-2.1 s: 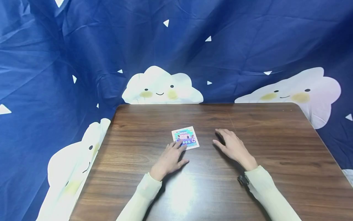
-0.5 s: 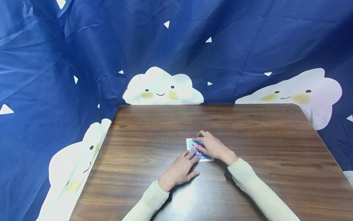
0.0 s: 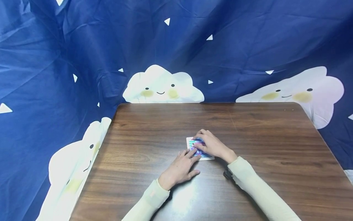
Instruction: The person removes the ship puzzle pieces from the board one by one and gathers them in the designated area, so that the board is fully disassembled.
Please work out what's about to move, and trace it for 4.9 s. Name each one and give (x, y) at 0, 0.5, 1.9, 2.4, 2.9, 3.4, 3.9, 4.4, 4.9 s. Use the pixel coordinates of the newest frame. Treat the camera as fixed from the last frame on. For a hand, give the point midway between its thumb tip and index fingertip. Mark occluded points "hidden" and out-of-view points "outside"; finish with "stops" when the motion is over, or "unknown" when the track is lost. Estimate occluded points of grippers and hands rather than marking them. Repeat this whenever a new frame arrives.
white and teal corner puzzle piece: (191, 142) (191, 142) (192, 142) (196, 140) (210, 136) (219, 137) stops
right hand: (198, 143) (197, 142) (198, 141) (202, 139) (215, 134) (224, 135) stops

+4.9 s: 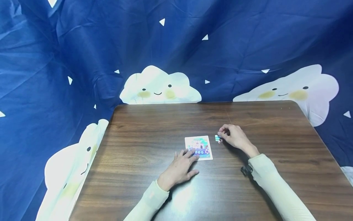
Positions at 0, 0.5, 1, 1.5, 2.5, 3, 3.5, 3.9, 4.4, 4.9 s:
blue and pink edge puzzle piece: (197, 141) (197, 141) (197, 141) (197, 141) (197, 141) (197, 141) (197, 142) (198, 141) (202, 139) (209, 135)
right hand: (223, 133) (214, 134) (205, 137) (203, 139) (202, 141) (204, 141) (204, 141) (205, 140) (208, 137) (215, 133)

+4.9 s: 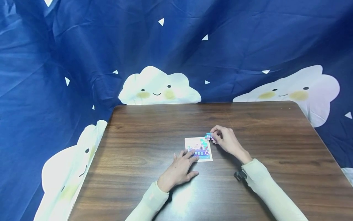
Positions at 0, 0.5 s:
blue and pink edge puzzle piece: (209, 136) (218, 135)
right hand: (215, 134) (224, 132)

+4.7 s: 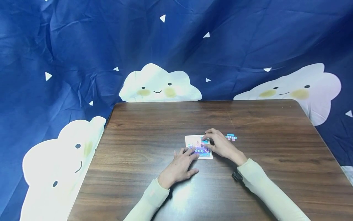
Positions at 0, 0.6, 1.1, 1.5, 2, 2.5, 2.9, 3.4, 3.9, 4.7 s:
turquoise corner puzzle piece: (205, 141) (205, 141) (206, 141) (205, 141) (206, 138) (215, 134) (224, 133) (237, 133) (241, 136) (241, 137)
right hand: (207, 143) (207, 143) (207, 143) (208, 141) (210, 138) (220, 132) (229, 130) (243, 131) (247, 134) (245, 135)

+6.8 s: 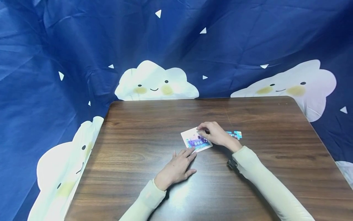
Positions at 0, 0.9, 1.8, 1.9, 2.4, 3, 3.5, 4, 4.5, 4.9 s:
purple and blue puzzle piece: (190, 142) (191, 142) (192, 142) (192, 142) (192, 141) (195, 137) (211, 134) (219, 142) (218, 147) (218, 147)
right hand: (202, 131) (196, 139) (197, 139) (196, 139) (197, 139) (200, 134) (216, 132) (224, 139) (223, 143) (224, 144)

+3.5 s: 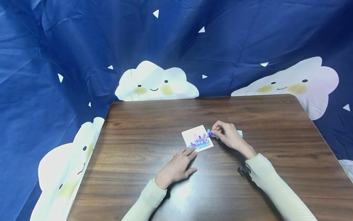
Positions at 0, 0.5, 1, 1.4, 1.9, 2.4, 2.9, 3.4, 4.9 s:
purple and blue puzzle piece: (211, 133) (219, 141) (218, 146) (218, 146) (219, 147) (219, 147) hidden hidden hidden
right hand: (216, 131) (224, 139) (224, 143) (225, 144) (223, 141) (214, 137) (204, 135) (201, 136) (201, 139)

